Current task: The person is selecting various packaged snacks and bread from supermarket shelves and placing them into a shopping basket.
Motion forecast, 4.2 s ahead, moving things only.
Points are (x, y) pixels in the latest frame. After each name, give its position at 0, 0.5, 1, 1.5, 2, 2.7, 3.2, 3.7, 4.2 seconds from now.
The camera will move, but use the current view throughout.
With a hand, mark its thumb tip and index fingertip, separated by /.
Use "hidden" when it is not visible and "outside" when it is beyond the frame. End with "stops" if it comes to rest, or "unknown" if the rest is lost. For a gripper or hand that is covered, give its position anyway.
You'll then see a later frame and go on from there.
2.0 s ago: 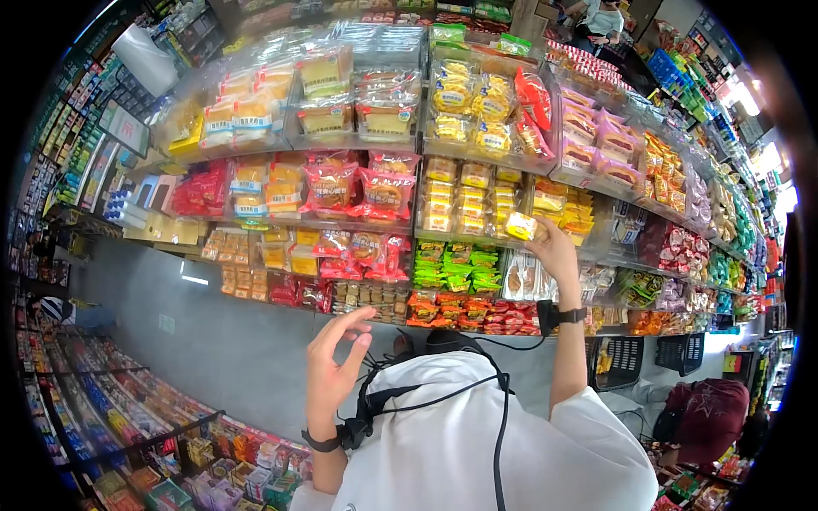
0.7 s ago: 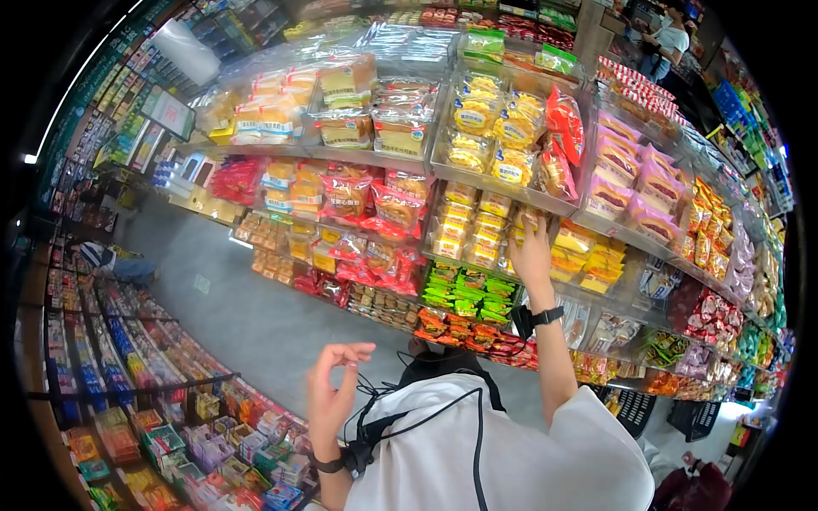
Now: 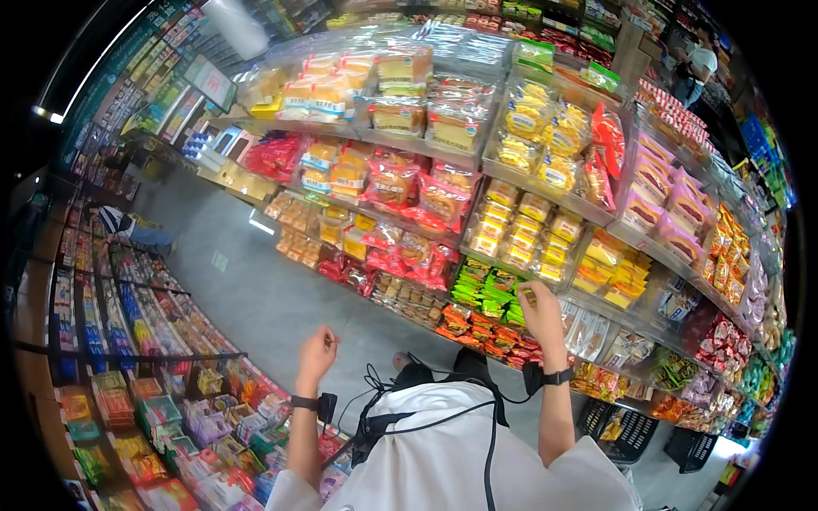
red biscuit packet: hidden hidden hidden hidden (266, 162) (249, 157) (214, 163) (195, 173) (210, 187)
left hand: (330, 340)/(330, 339) (328, 420)/(332, 419) (299, 411)/(302, 409) (279, 404)/(282, 403) (243, 335)/(246, 333) (223, 234)/(222, 236) (212, 182)/(216, 176) (196, 186)/(201, 164) (210, 200)/(217, 177)
right hand: (522, 295)/(523, 289) (427, 309)/(432, 317) (308, 287)/(322, 289) (281, 232)/(284, 226) (265, 172)/(270, 160) (253, 160)/(256, 153) (220, 166)/(221, 158) (196, 179)/(199, 160) (209, 191)/(216, 178)

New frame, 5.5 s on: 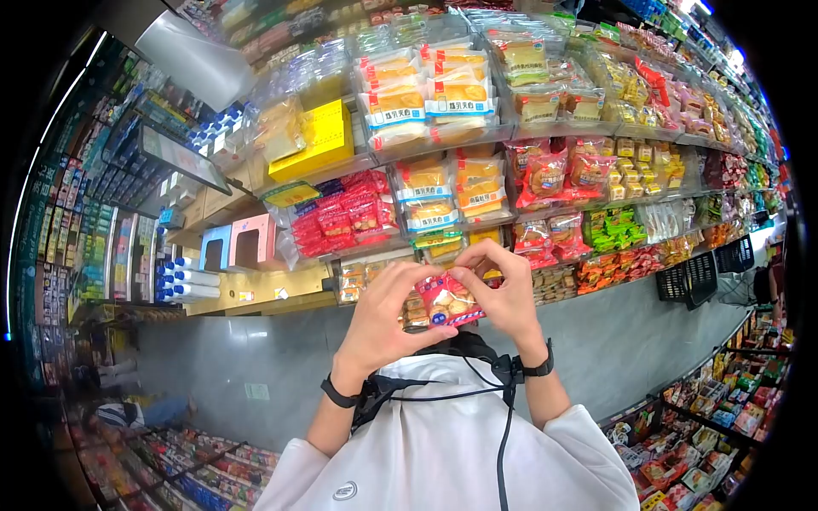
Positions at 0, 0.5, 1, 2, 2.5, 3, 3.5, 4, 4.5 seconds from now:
red biscuit packet: (449, 299) (431, 304) (419, 296) (421, 291) (427, 293) (428, 294) (434, 300) (443, 302) (451, 301)
left hand: (454, 331)/(437, 273) (440, 323)/(429, 277) (425, 317)/(416, 271) (428, 312)/(415, 268) (430, 320)/(417, 272) (424, 318)/(416, 272) (424, 320)/(420, 283) (438, 322)/(440, 295) (440, 321)/(438, 279)
right hand: (455, 271)/(461, 263) (443, 276)/(446, 268) (429, 318)/(430, 265) (436, 306)/(442, 270) (440, 307)/(448, 270) (442, 308)/(449, 267) (446, 315)/(445, 280) (462, 315)/(455, 285) (454, 323)/(451, 272)

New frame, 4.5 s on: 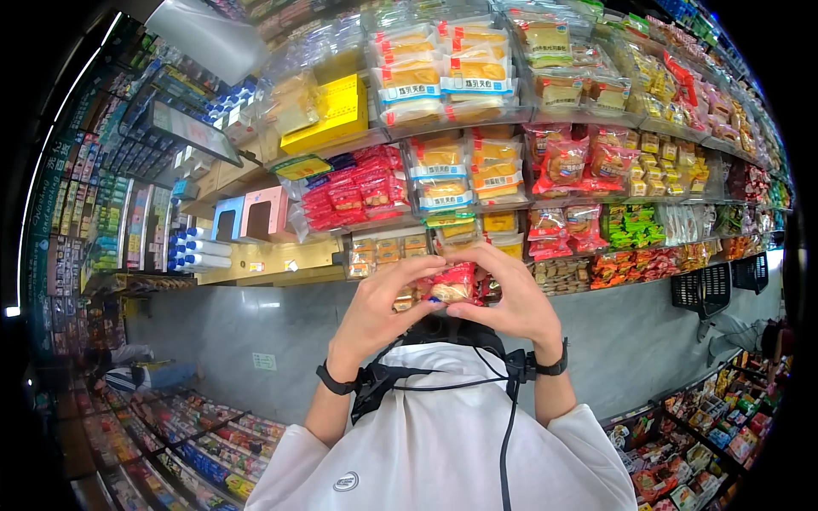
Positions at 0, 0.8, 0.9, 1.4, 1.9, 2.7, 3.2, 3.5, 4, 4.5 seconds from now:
red biscuit packet: (450, 285) (407, 262) (402, 257) (368, 193) hidden hidden hidden hidden hidden hidden
left hand: (438, 305)/(438, 261) (396, 286)/(399, 240) (394, 281)/(395, 235) (369, 206)/(365, 191) (382, 209)/(381, 204) (447, 331)/(444, 336) (597, 313)/(594, 317) (633, 306)/(634, 307) (636, 300)/(636, 307) (718, 256)/(717, 256)
right hand: (452, 308)/(452, 254) (406, 259)/(407, 251) (401, 257)/(402, 248) (481, 298)/(479, 290) (566, 383)/(561, 370) (515, 453)/(511, 448) (575, 449)/(571, 444) (628, 441)/(623, 436) (646, 411)/(640, 412) (721, 354)/(717, 354)

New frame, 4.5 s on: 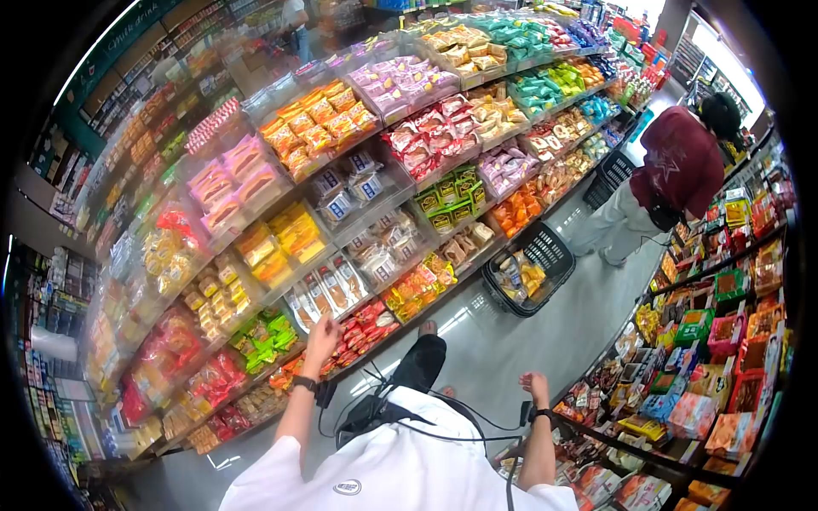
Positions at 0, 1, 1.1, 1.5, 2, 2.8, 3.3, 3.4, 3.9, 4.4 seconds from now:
orange snack packet: hidden (322, 99) (322, 99) (324, 97) (440, 103) (445, 134) (448, 136) (449, 135) (449, 143) (446, 144)
left hand: (334, 325)/(334, 326) (343, 116)/(336, 103) (344, 119)/(334, 104) (345, 117)/(337, 102) (434, 110)/(430, 94) (448, 156)/(436, 130) (456, 167)/(442, 132) (462, 171)/(447, 130) (453, 185)/(446, 139) (456, 187)/(432, 140)
right hand: (528, 372)/(521, 376) (527, 341)/(518, 345) (530, 328)/(522, 331) (540, 279)/(534, 283) (499, 153)/(496, 134) (450, 174)/(451, 128) (451, 178)/(456, 130) (452, 179)/(458, 130) (452, 188)/(456, 141) (446, 179)/(454, 139)

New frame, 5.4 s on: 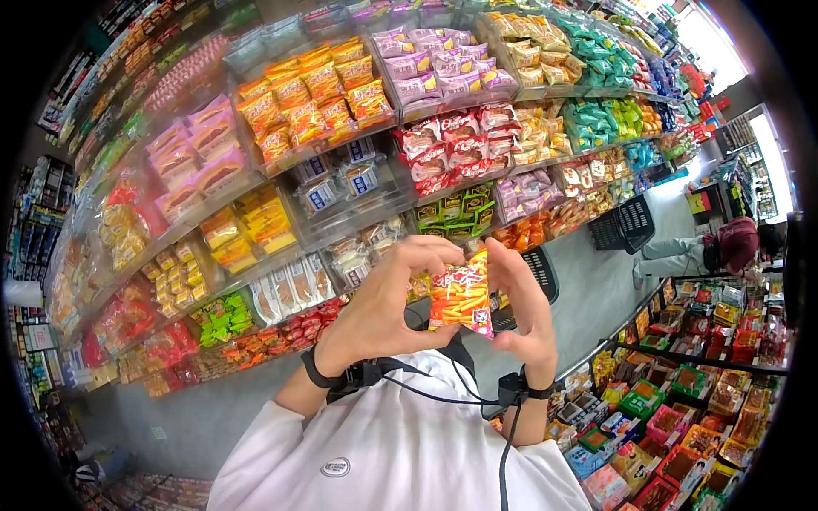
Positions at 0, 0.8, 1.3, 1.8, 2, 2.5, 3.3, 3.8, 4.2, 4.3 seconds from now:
orange snack packet: (460, 293) (449, 276) (451, 271) (448, 276) (452, 279) (455, 299) (452, 276) (458, 269) (456, 278) (455, 277)
left hand: (454, 323)/(441, 270) (444, 304)/(431, 255) (450, 302)/(439, 250) (458, 299)/(465, 255) (458, 302)/(472, 258) (463, 309)/(476, 270) (455, 276)/(466, 247) (455, 279)/(463, 250) stops
right hand: (484, 353)/(489, 242) (467, 323)/(492, 288) (480, 299)/(493, 296) (473, 287)/(487, 282) (475, 293)/(491, 286) (468, 310)/(483, 298) (446, 307)/(453, 299) (453, 298)/(478, 262) (441, 300)/(462, 235) (439, 300)/(460, 235)

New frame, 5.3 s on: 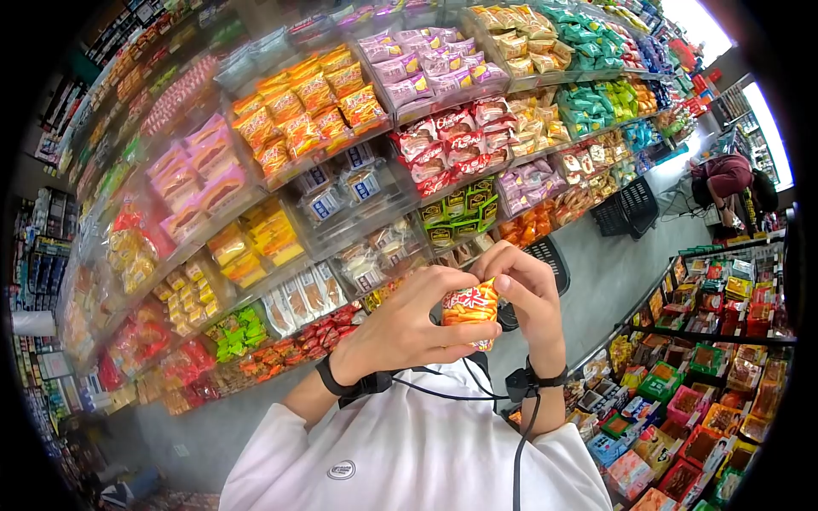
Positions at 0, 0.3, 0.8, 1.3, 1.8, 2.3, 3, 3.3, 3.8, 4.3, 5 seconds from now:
orange snack packet: (469, 310) (476, 300) (459, 280) (448, 270) (456, 285) (456, 291) (400, 229) (339, 120) (317, 93) stops
left hand: (466, 347)/(498, 333) (470, 338)/(502, 318) (469, 309)/(452, 230) (459, 301)/(462, 248) (457, 300)/(472, 261) (460, 310)/(459, 269) (407, 234)/(410, 208) (346, 107)/(328, 104) (346, 106)/(321, 103) (302, 134)/(296, 118) (330, 134)/(325, 112)
right hand: (496, 280)/(487, 283) (506, 272)/(498, 277) (474, 279)/(479, 270) (467, 284)/(473, 275) (464, 281)/(473, 237) (443, 300)/(445, 254) (502, 270)/(493, 239) (538, 288)/(530, 288) (522, 349)/(515, 352) (502, 366)/(492, 367) (501, 360)/(493, 360)

